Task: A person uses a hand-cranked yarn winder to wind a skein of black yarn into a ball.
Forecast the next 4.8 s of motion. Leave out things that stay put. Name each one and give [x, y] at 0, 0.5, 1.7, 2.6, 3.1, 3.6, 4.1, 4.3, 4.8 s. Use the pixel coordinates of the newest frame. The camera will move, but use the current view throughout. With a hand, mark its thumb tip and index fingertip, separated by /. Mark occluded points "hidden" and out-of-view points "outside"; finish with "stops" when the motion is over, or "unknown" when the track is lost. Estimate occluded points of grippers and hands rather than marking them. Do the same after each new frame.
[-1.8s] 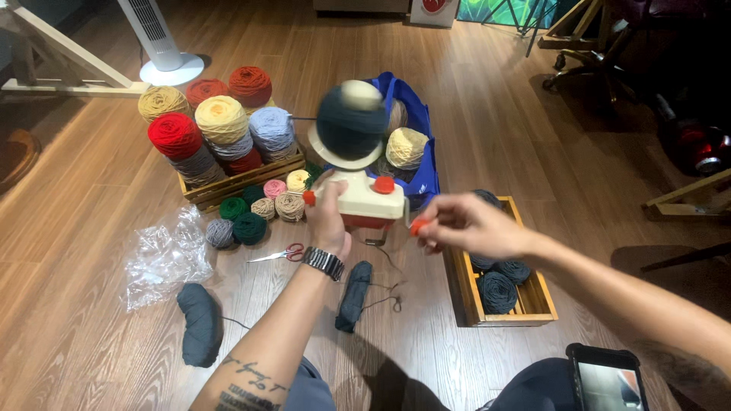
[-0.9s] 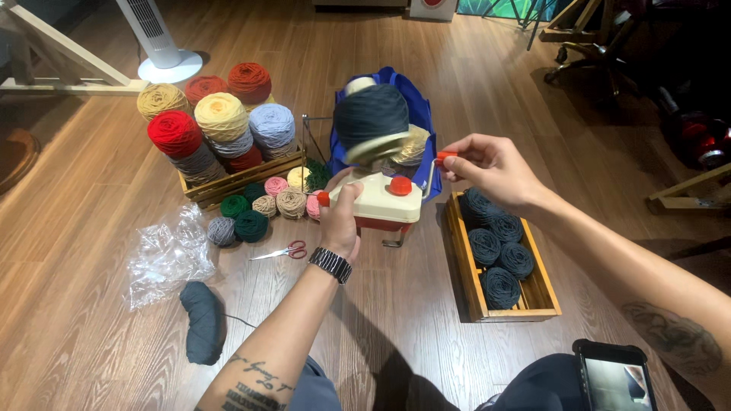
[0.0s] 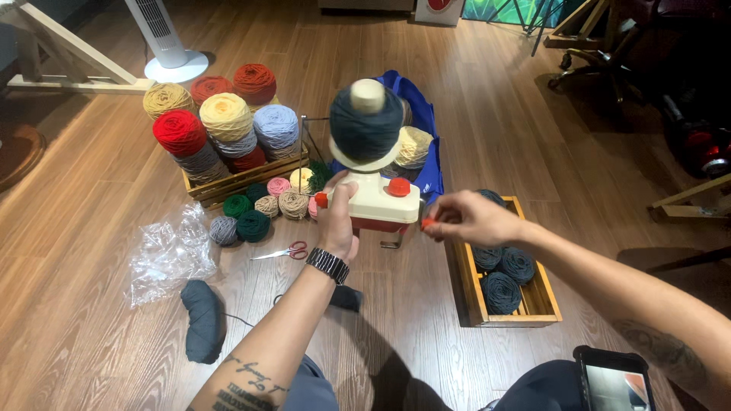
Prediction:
cream and red hand-cranked yarn winder with dark yarn: [372, 190] [387, 194] [377, 189] [366, 188] [385, 189] [379, 187] [373, 184] [377, 186] [378, 190]
left hand: [356, 186]/[350, 173] [384, 190]/[364, 170] [361, 182]/[350, 163] [349, 186]/[342, 173] [392, 191]/[366, 167] [382, 191]/[350, 165] [370, 185]/[340, 163] [376, 186]/[349, 166] [379, 194]/[350, 168]
right hand: [425, 236]/[425, 230] [450, 175]/[450, 165] [443, 180]/[441, 178] [420, 231]/[416, 232] [453, 174]/[445, 169] [452, 165]/[441, 159] [430, 230]/[430, 231] [432, 211]/[432, 214] [448, 170]/[447, 166]

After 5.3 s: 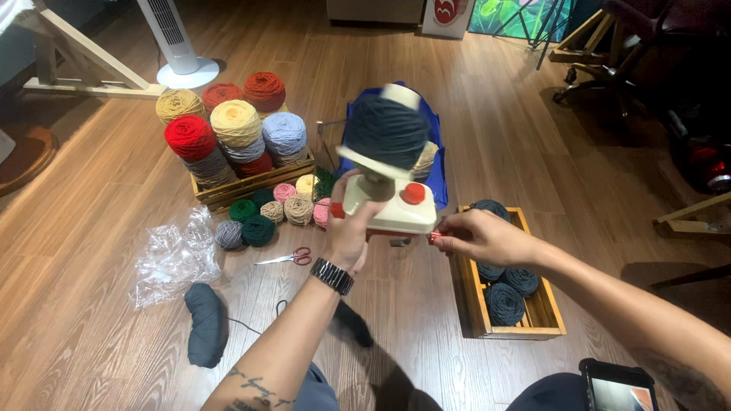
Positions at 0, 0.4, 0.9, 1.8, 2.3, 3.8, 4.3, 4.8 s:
left hand: [382, 196]/[354, 173] [390, 201]/[363, 175] [368, 191]/[342, 172] [377, 196]/[354, 174] [380, 196]/[356, 173] [369, 190]/[345, 174] [387, 196]/[365, 179] [368, 189]/[345, 174]
right hand: [436, 238]/[435, 243] [453, 180]/[452, 180] [438, 233]/[433, 230] [450, 194]/[445, 191] [438, 219]/[438, 220] [437, 230]/[435, 230] [449, 192]/[451, 190] [438, 237]/[434, 239]

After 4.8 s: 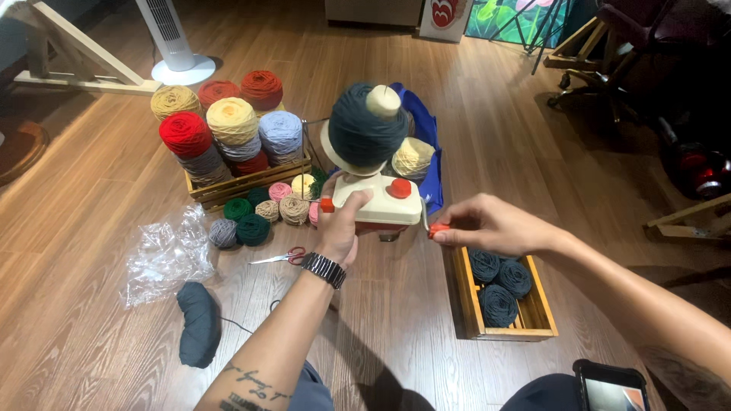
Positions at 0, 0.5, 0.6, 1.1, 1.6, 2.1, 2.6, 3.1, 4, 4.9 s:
cream and red hand-cranked yarn winder with dark yarn: [375, 192] [395, 202] [392, 200] [374, 189] [389, 199] [385, 197] [383, 198] [391, 198] [384, 198] [383, 197]
left hand: [367, 189]/[344, 175] [386, 200]/[366, 178] [387, 197]/[365, 176] [368, 188]/[344, 169] [381, 199]/[359, 178] [376, 196]/[352, 176] [380, 198]/[355, 176] [384, 198]/[362, 178] [375, 197]/[353, 175] [375, 194]/[352, 172]
right hand: [437, 238]/[433, 239] [448, 196]/[451, 198] [453, 187]/[453, 187] [429, 235]/[426, 233] [449, 177]/[450, 172] [431, 237]/[430, 236] [450, 186]/[448, 180] [443, 213]/[442, 212] [434, 228]/[433, 225] [433, 212]/[432, 208]

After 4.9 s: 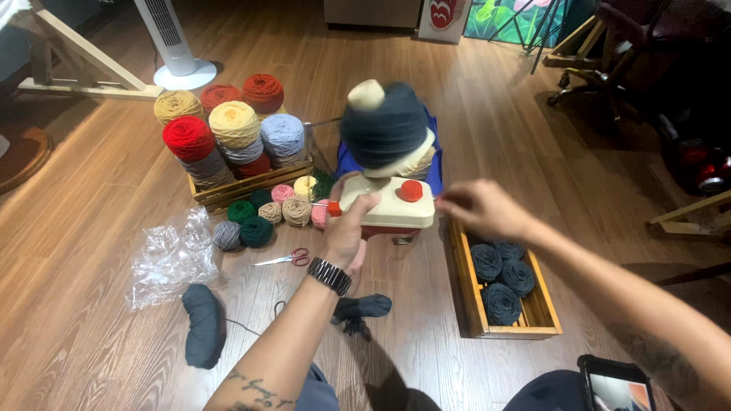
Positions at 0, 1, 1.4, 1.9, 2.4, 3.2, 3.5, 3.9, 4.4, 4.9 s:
cream and red hand-cranked yarn winder with dark yarn: [385, 196] [390, 199] [384, 196] [391, 197] [381, 196] [386, 199] [371, 187] [388, 198] [369, 192] [385, 195]
left hand: [378, 194]/[354, 172] [380, 203]/[358, 182] [376, 194]/[355, 176] [381, 197]/[362, 178] [371, 194]/[350, 174] [379, 199]/[359, 177] [365, 188]/[342, 170] [378, 196]/[357, 175] [361, 190]/[340, 169] [373, 195]/[355, 172]
right hand: [435, 211]/[434, 207] [443, 215]/[441, 213] [448, 207]/[446, 202] [444, 203]/[443, 202] [440, 227]/[437, 222] [451, 178]/[449, 174] [427, 237]/[425, 237] [440, 192]/[441, 191] [430, 225]/[427, 223] [439, 187]/[441, 187]

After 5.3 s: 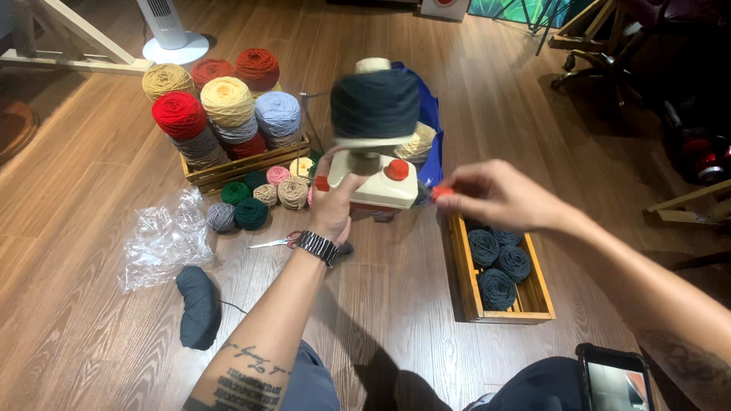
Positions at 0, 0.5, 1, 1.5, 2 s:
cream and red hand-cranked yarn winder with dark yarn: [372, 174] [391, 183] [378, 177] [391, 179] [374, 172]
left hand: [364, 172]/[342, 149] [381, 181]/[358, 155] [372, 174]/[346, 151] [380, 180]/[359, 155] [367, 172]/[342, 149]
right hand: [439, 198]/[436, 197] [441, 175]/[443, 172] [442, 203]/[441, 197] [443, 182]/[444, 180] [436, 214]/[434, 209]

